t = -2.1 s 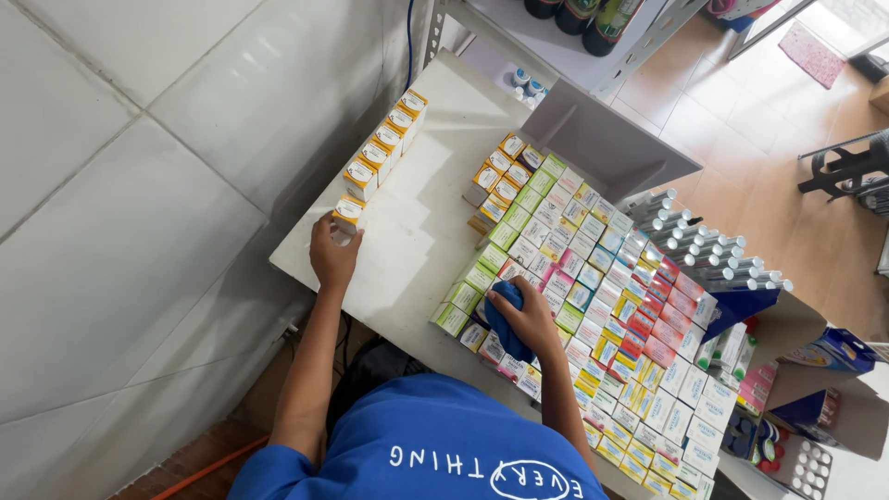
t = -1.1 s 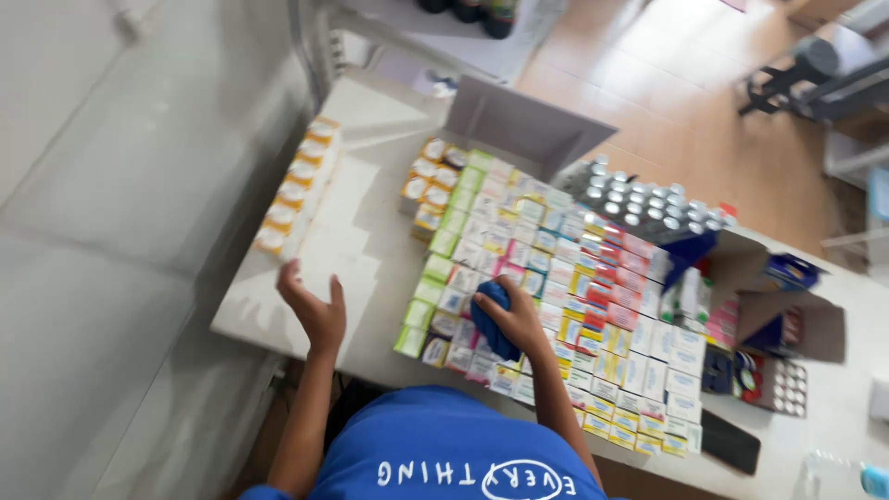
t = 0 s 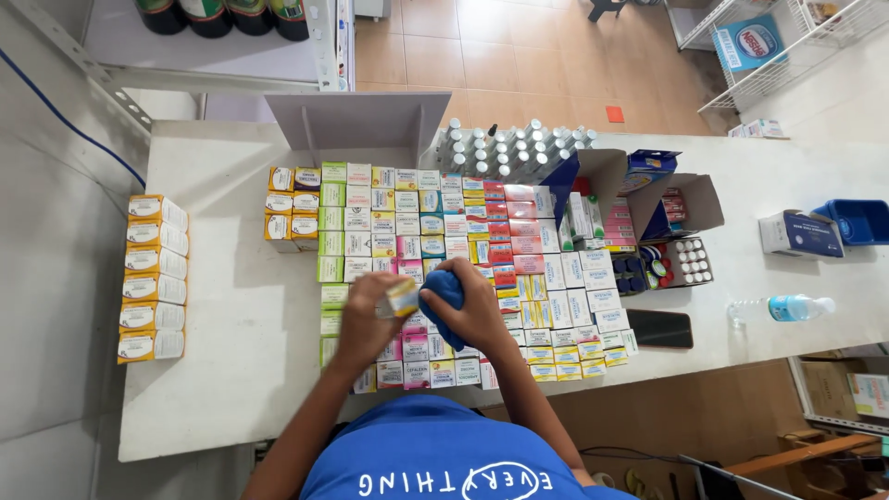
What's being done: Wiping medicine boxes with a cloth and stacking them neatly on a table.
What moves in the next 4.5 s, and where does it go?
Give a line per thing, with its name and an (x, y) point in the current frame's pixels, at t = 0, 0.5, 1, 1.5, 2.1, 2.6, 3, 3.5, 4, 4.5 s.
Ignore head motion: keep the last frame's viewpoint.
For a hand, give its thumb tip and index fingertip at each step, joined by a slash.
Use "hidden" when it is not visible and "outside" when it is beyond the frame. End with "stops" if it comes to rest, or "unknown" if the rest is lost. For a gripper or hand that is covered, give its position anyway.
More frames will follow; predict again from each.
blue cloth: (442, 301) (423, 296) (436, 288) (393, 299) (414, 293) (415, 292) (405, 286) (407, 281) (406, 280) (413, 276)
yellow and white medicine box: (399, 299) (402, 298) (406, 301) (365, 310) (372, 313) (385, 287) (372, 295) (373, 294) (370, 292) (374, 287)
left hand: (420, 304)/(404, 278) (426, 301)/(418, 290) (422, 313)/(410, 287) (383, 321)/(373, 297) (377, 334)/(362, 303) (376, 330)/(391, 284) (377, 316)/(362, 279) (375, 317)/(366, 284) (374, 318)/(362, 281) (375, 315)/(362, 277)
right hand: (419, 295)/(433, 273) (410, 303)/(428, 281) (417, 287)/(437, 271) (368, 292)/(389, 280) (396, 288)/(415, 278) (395, 283)/(413, 277) (385, 282)/(405, 272) (389, 279)/(409, 269) (389, 276)/(408, 268) (399, 269)/(418, 265)

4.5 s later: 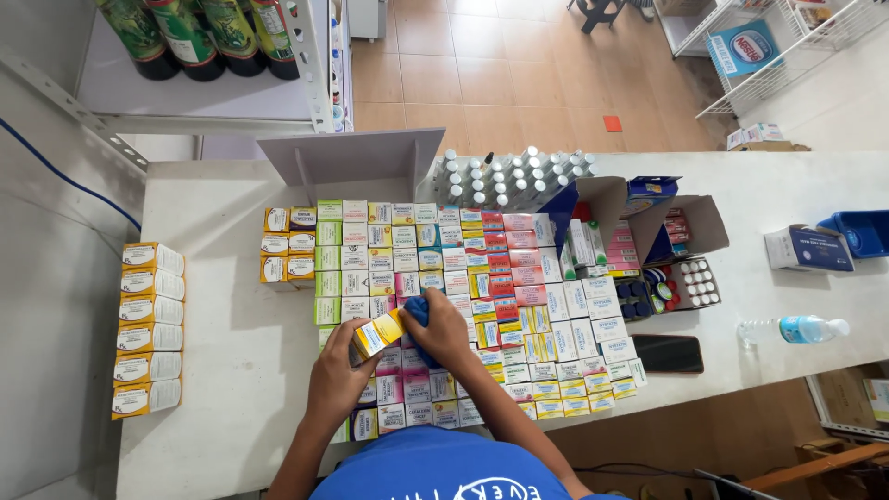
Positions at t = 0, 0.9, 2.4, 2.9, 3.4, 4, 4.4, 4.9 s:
blue cloth: (417, 318) (409, 321) (396, 338) (424, 345) (439, 336) (439, 342) (436, 340) (429, 344)
yellow and white medicine box: (378, 333) (371, 333) (362, 367) (324, 384) (150, 449) (149, 429) stops
left hand: (379, 360)/(365, 322) (369, 340)/(359, 318) (380, 375)/(374, 344) (345, 398)/(312, 366) (191, 435)/(154, 426) (201, 398)/(146, 413) (202, 414)/(128, 467) (286, 303)/(275, 268)
right hand: (403, 311)/(422, 306) (392, 317)/(413, 307) (376, 336)/(392, 318) (403, 334)/(421, 319) (409, 325)/(428, 309) (407, 328)/(426, 313) (409, 329)/(423, 313) (407, 338)/(417, 318)

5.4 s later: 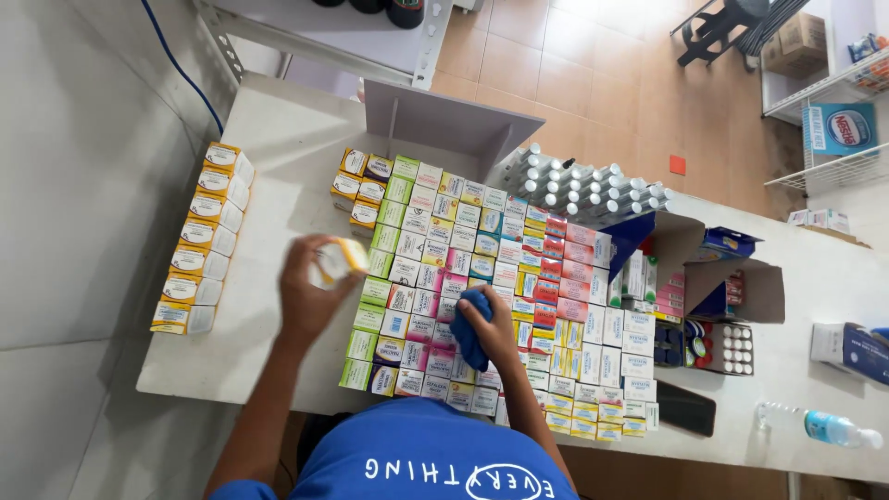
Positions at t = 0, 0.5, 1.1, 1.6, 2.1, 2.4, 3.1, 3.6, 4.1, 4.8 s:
blue cloth: (471, 324) (446, 323) (417, 319) (435, 316) (451, 312) (438, 320) (441, 305) (417, 315) (541, 373) (440, 336)
orange and white medicine box: (338, 261) (410, 321) (394, 322) (405, 317) (410, 316) (409, 315) (417, 321) (391, 306) (508, 343) (405, 330)
left hand: (366, 272)/(334, 242) (422, 338)/(415, 306) (414, 335)/(405, 309) (414, 334)/(403, 306) (410, 334)/(396, 308) (413, 329)/(420, 299) (421, 332)/(425, 280) (387, 329)/(393, 291) (508, 365)/(491, 331) (421, 348)/(400, 310)
right hand: (454, 303)/(459, 296) (429, 303)/(447, 297) (395, 311)/(416, 295) (413, 303)/(438, 296) (435, 298)/(458, 294) (418, 306)/(438, 296) (426, 283)/(434, 275) (401, 303)/(415, 290) (528, 350)/(554, 342) (427, 320)/(444, 311)

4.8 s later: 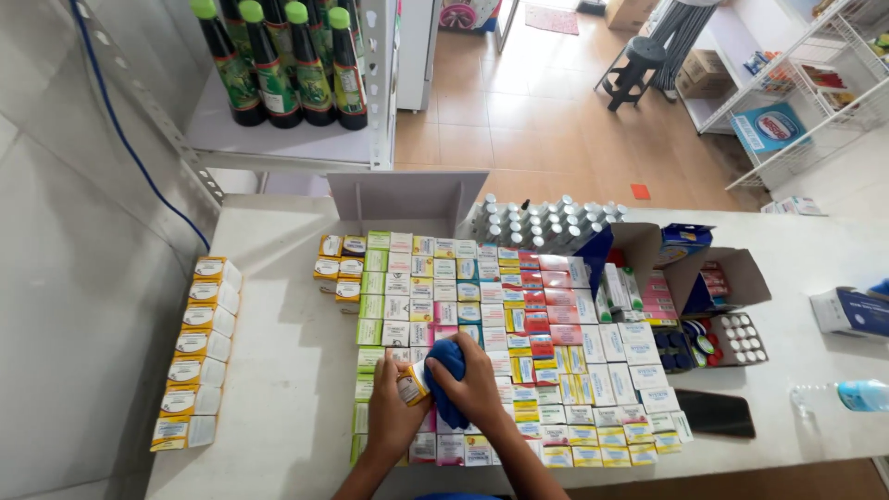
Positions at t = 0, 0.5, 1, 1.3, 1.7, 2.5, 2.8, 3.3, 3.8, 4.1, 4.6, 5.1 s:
blue cloth: (446, 375) (429, 371) (425, 352) (446, 366) (461, 375) (457, 383) (470, 363) (477, 353) (476, 351) (475, 353) (472, 359) (478, 370)
orange and white medicine box: (414, 382) (414, 395) (404, 369) (414, 372) (408, 388) (407, 410) (352, 414) (191, 471) (189, 447) (188, 443) (206, 432) (206, 432)
orange and white medicine box: (347, 290) (347, 290) (347, 290) (347, 290) (347, 290) (347, 290) (347, 290) (347, 290) (347, 290) (347, 290) (355, 263) (315, 320)
left hand: (435, 397)/(406, 365) (437, 404)/(418, 385) (405, 392)/(394, 357) (414, 390)/(404, 355) (412, 387)/(412, 365) (438, 409)/(423, 377) (378, 415)/(354, 388) (237, 450)/(196, 444) (231, 427)/(191, 427) (235, 431)/(173, 434) (342, 290)/(355, 260) (335, 326)/(303, 313)
right hand: (429, 362)/(444, 351) (413, 375)/(437, 358) (412, 347)/(430, 329) (432, 352)/(450, 347) (435, 361)/(451, 359) (424, 371)/(445, 362) (438, 357)/(461, 345) (444, 349)/(466, 334) (441, 347)/(464, 334) (441, 349)/(462, 337) (448, 351)/(459, 339) (455, 365)/(465, 349)

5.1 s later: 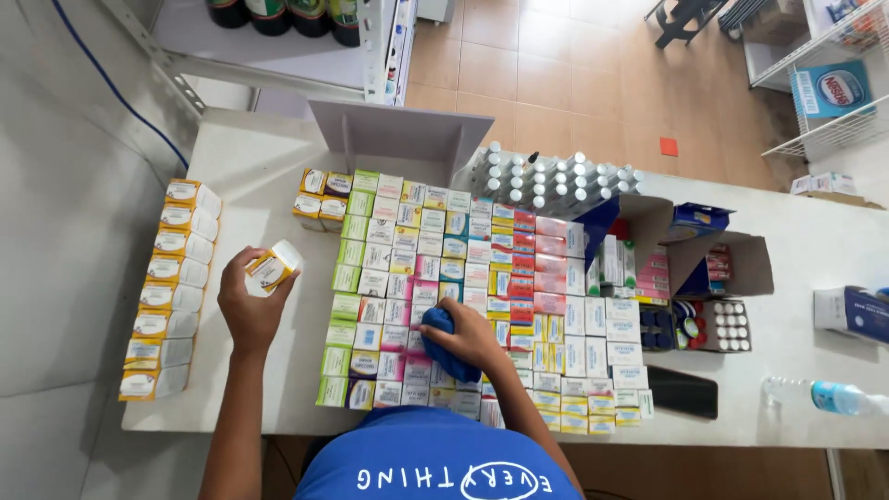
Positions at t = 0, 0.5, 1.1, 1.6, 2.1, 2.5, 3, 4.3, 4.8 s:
blue cloth: (443, 339) (402, 326) (448, 298) (437, 300) (412, 306) (406, 308) (419, 305) (404, 312) (414, 301)
orange and white medicine box: (274, 267) (347, 290) (420, 313) (412, 312) (383, 312) (373, 315) (379, 317) (382, 304) (384, 303)
left hand: (299, 273)/(262, 256) (429, 345)/(417, 314) (437, 324)/(427, 300) (439, 320)/(430, 298) (398, 322)/(388, 303) (384, 336)/(377, 302) (391, 340)/(374, 304) (377, 333)/(384, 298) (388, 321)/(391, 279)
right hand: (419, 332)/(435, 314) (383, 340)/(401, 295) (428, 298)/(448, 274) (415, 297)/(436, 277) (390, 303)/(412, 280) (390, 311)/(408, 286) (404, 308)/(425, 283) (386, 315)/(405, 286) (394, 306)/(416, 279)

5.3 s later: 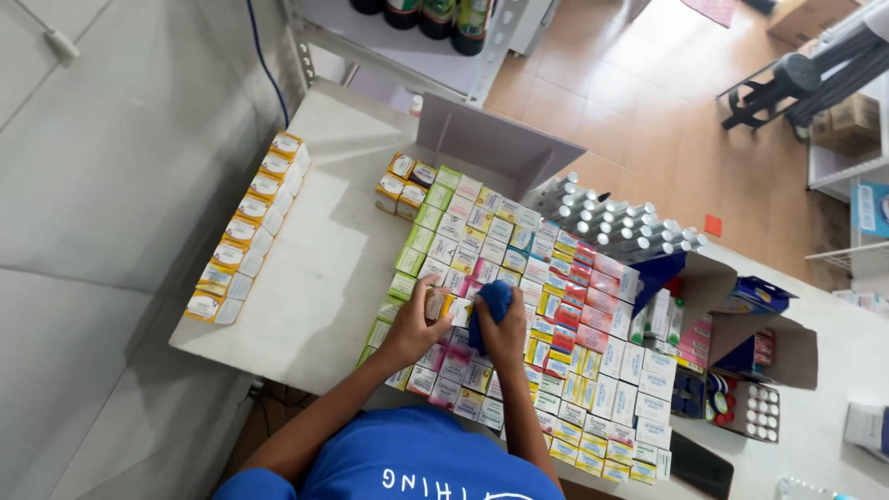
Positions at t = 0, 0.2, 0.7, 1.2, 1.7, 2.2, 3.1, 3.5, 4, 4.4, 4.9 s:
blue cloth: (489, 308) (472, 314) (497, 307) (497, 306) (496, 306) (499, 305) (496, 314) (494, 308) (457, 317) (485, 318) (471, 325)
orange and white medicine box: (444, 307) (446, 317) (375, 215) (323, 170) stops
orange and white medicine box: (389, 186) (389, 186) (389, 186) (389, 186) (389, 186) (400, 186) (464, 302) (458, 308) (441, 309) (454, 307) (458, 297)
left hand: (449, 319)/(439, 279) (462, 317)/(458, 292) (376, 238)/(383, 202) (318, 177)/(331, 154) (312, 177)/(330, 157) (385, 215)/(404, 182) (468, 323)/(471, 290) (450, 328)/(452, 300) (446, 315)/(449, 297) (445, 323)/(454, 296) (436, 318)/(466, 296)
right hand: (474, 298)/(496, 290) (448, 312)/(472, 290) (478, 301)/(501, 289) (477, 296)/(499, 285) (475, 298)/(497, 286) (479, 298)/(500, 285) (481, 301)/(498, 297) (481, 297)/(502, 294) (440, 313)/(467, 297) (468, 309)/(492, 300) (450, 316)/(475, 302)

